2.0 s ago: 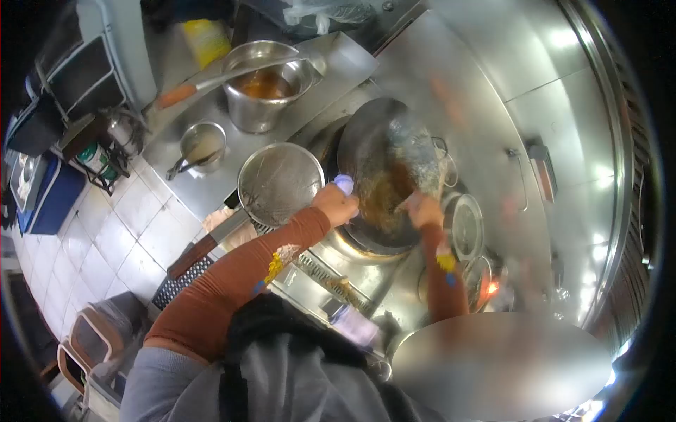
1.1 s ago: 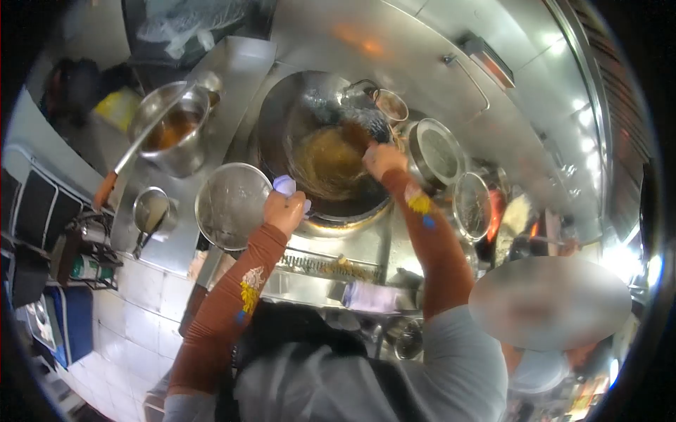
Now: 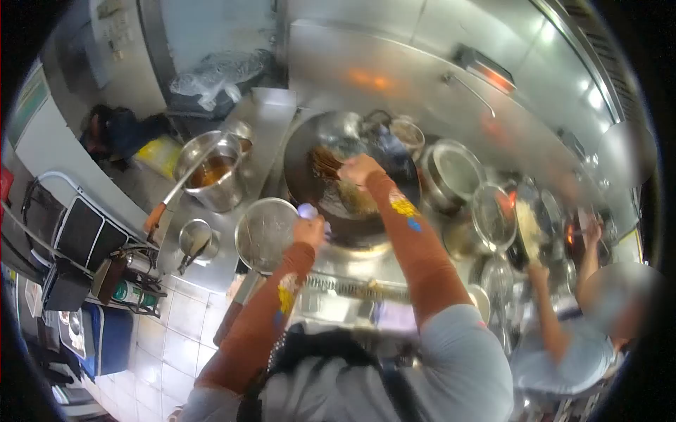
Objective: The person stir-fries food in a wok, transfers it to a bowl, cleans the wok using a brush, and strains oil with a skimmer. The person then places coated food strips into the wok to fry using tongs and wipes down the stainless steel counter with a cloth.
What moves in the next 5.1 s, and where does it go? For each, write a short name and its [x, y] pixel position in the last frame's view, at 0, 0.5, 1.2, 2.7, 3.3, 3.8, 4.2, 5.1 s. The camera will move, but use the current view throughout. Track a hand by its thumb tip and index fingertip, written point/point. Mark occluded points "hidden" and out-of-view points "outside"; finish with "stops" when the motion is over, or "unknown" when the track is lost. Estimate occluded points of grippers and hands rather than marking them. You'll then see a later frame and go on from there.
large black wok: [352, 179] [340, 183] [338, 183] [345, 177] [355, 179] stops
bamboo wok brush: [332, 167] [418, 262] [395, 279] [401, 273] [340, 178] [346, 207] [342, 205] [403, 284]
purple cloth: [308, 213] [291, 227] [302, 230] [296, 223] [330, 229] [326, 232] [337, 295] [335, 304]
long steel ladle with wooden handle: [190, 174] [190, 174] [190, 174] [190, 174] [190, 174] [190, 174] [190, 174] [211, 178]
left hand: [319, 216]/[322, 222] [301, 232]/[303, 231] [312, 246]/[302, 236] [305, 235]/[301, 222] [346, 229]/[336, 229] [328, 231]/[331, 235] [340, 296]/[326, 287] [201, 226]/[199, 219]
right hand: [341, 168]/[344, 168] [435, 293]/[428, 284] [410, 289]/[397, 294] [420, 280]/[410, 277] [353, 205]/[354, 188] [374, 218]/[366, 202] [369, 225]/[366, 204] [375, 284]/[381, 273]

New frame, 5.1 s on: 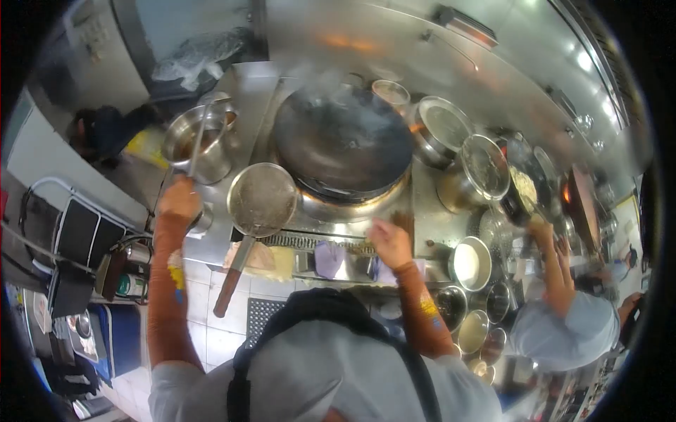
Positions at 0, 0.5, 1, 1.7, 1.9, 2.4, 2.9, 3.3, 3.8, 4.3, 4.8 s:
purple cloth: [331, 260] [331, 260] [331, 260] [331, 260] [331, 260] [331, 260] [331, 260] [331, 256] [362, 272] [382, 285] [441, 295]
long steel ladle with wooden handle: [198, 148] [253, 172] [383, 220] [388, 253] [393, 265] [229, 169] [185, 151] stops
left hand: [191, 193]/[189, 187] [275, 261]/[282, 258] [336, 301]/[336, 295] [404, 396]/[409, 396] [412, 383]/[420, 385] [251, 207]/[241, 179] [187, 180]/[187, 175] [265, 203]/[264, 188] [355, 275]/[369, 252] [387, 290]/[395, 282] [469, 251]/[472, 246]
right hand: [369, 233]/[374, 222] [248, 217]/[248, 206] [389, 272]/[395, 256] [392, 315]/[394, 310] [390, 324]/[397, 314] [254, 292]/[258, 257] [289, 294]/[293, 282] [331, 266]/[341, 266] [374, 282]/[379, 273] [396, 285]/[403, 269] [454, 303]/[457, 298]

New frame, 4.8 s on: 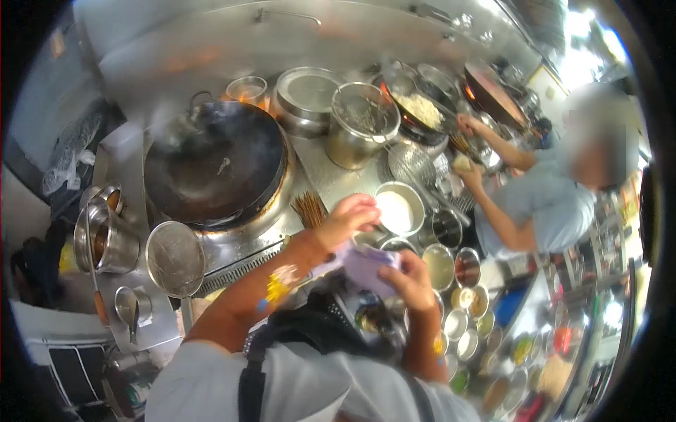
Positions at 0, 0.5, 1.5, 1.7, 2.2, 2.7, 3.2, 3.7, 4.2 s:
purple cloth: [370, 267] [459, 193] [393, 141] [387, 139] [378, 117] [333, 92] [295, 85] hidden hidden
fine mesh strainer with wire handle: [365, 111] [363, 104] [226, 129] [221, 139] [219, 155] [220, 163] [215, 169] [209, 170] [205, 174]
steel oil pot: [359, 133] [359, 133] [358, 130] [355, 130] [345, 130] [302, 130] [276, 122] [262, 125] [245, 130]
left hand: [373, 212]/[377, 203] [383, 160]/[364, 151] [244, 248]/[243, 230] [236, 255]/[236, 240] [220, 266]/[223, 253] [201, 274]/[206, 262] [190, 276]/[196, 264] [185, 274]/[191, 264] [187, 273]/[193, 266]
right hand: [383, 272]/[386, 263] [470, 187]/[470, 183] [390, 128]/[392, 138] [384, 128]/[387, 135] [374, 113]/[380, 107] [324, 86]/[333, 82] [290, 80]/[296, 74] [277, 81]/[280, 78] [250, 85]/[253, 84]

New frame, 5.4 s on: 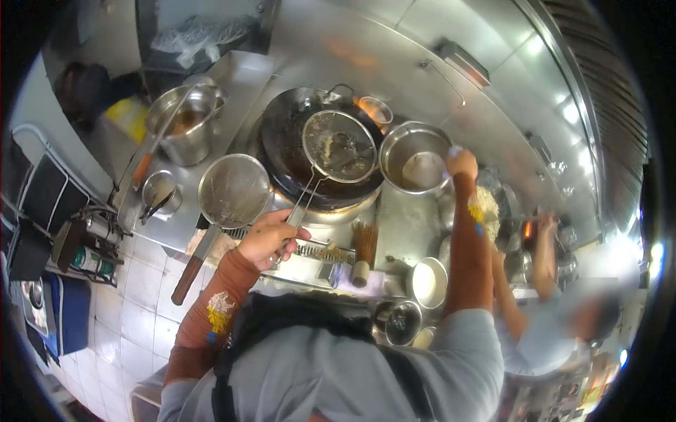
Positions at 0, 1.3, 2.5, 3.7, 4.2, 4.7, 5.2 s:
purple cloth: [454, 154] [341, 305] [296, 272] stops
fine mesh strainer with wire handle: [339, 146] [444, 191] stops
steel oil pot: [416, 158] [424, 205] stops
small steel bowl of floured strips: hidden hidden hidden outside outside [307, 418] [307, 344]
left hand: [295, 232]/[307, 221] [341, 296]/[347, 285] [345, 205]/[333, 199] outside outside [312, 421]/[318, 419] [272, 268]/[272, 261]
right hand: [449, 155]/[457, 156] [378, 311]/[365, 307] [309, 348]/[313, 349] outside outside outside [314, 372]/[310, 368]

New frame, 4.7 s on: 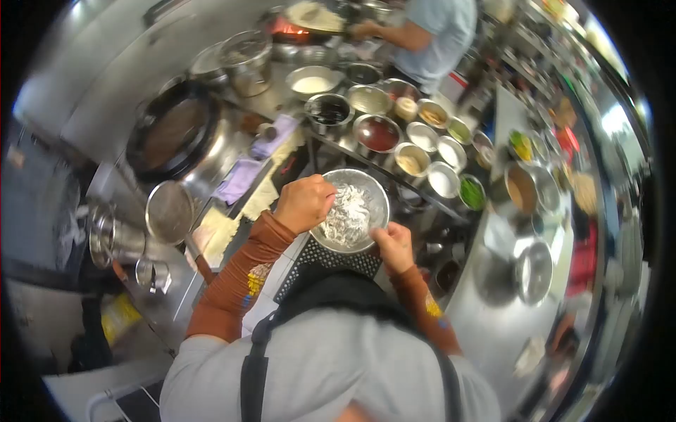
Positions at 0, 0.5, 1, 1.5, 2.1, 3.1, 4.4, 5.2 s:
small steel bowl of floured strips: [348, 211] [264, 178] [265, 89] [230, 110] [198, 109] [205, 107] [214, 106] [211, 102]
metal tongs: [152, 279] [151, 277] [149, 275] [147, 273] hidden [170, 96] [140, 65] [179, 96]
bunch of floured food strips: hidden hidden hidden hidden hidden hidden [172, 25] [167, 47]
left hand: [333, 198]/[334, 192] [195, 181]/[194, 180] [152, 245]/[150, 248] [148, 289]/[145, 294] [160, 301]/[160, 312] [164, 105]/[155, 114] [130, 77]/[121, 83] [173, 104]/[163, 103]
right hand: [373, 230]/[370, 235] [292, 181]/[289, 184] [285, 99]/[283, 105] [254, 114]/[253, 118] [222, 109]/[222, 112] [226, 101]/[230, 105] [233, 104]/[234, 109] [231, 99]/[233, 103]

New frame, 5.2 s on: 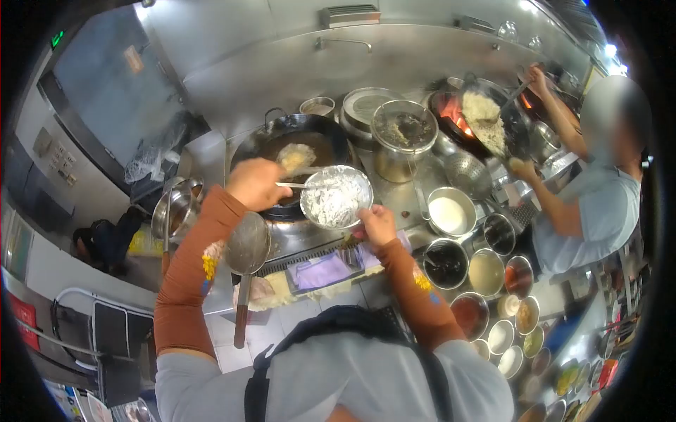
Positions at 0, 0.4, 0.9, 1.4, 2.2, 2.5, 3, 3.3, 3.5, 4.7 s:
small steel bowl of floured strips: [337, 197] [332, 199] [336, 194] [336, 197] [344, 193] [350, 194] [337, 194] [337, 194] [340, 192] [365, 203]
metal tongs: [301, 185] [296, 185] [302, 189] [312, 198] [272, 129] [272, 154] [306, 188] [290, 140] [282, 116] [286, 141]
bunch of floured food strips: hidden hidden hidden hidden [300, 139] [291, 168] stops
bunch of floured food strips: hidden hidden hidden hidden hidden hidden hidden [323, 152] [322, 131] [308, 157]
left hand: [288, 193]/[279, 178] [275, 198]/[267, 192] [282, 198]/[269, 193] [291, 209]/[281, 205] [250, 144]/[243, 140] [263, 165]/[252, 164] [287, 198]/[276, 195] [266, 158]/[254, 157] [254, 136]/[247, 130] [277, 149]/[265, 148]
right hand: [359, 210]/[359, 215] [355, 210]/[353, 214] [357, 207]/[357, 209] [358, 210]/[358, 211] [364, 207]/[363, 208] [371, 208]/[368, 209] [359, 207]/[358, 210] [359, 206]/[358, 209] [361, 205]/[360, 209] [386, 218]/[383, 221]

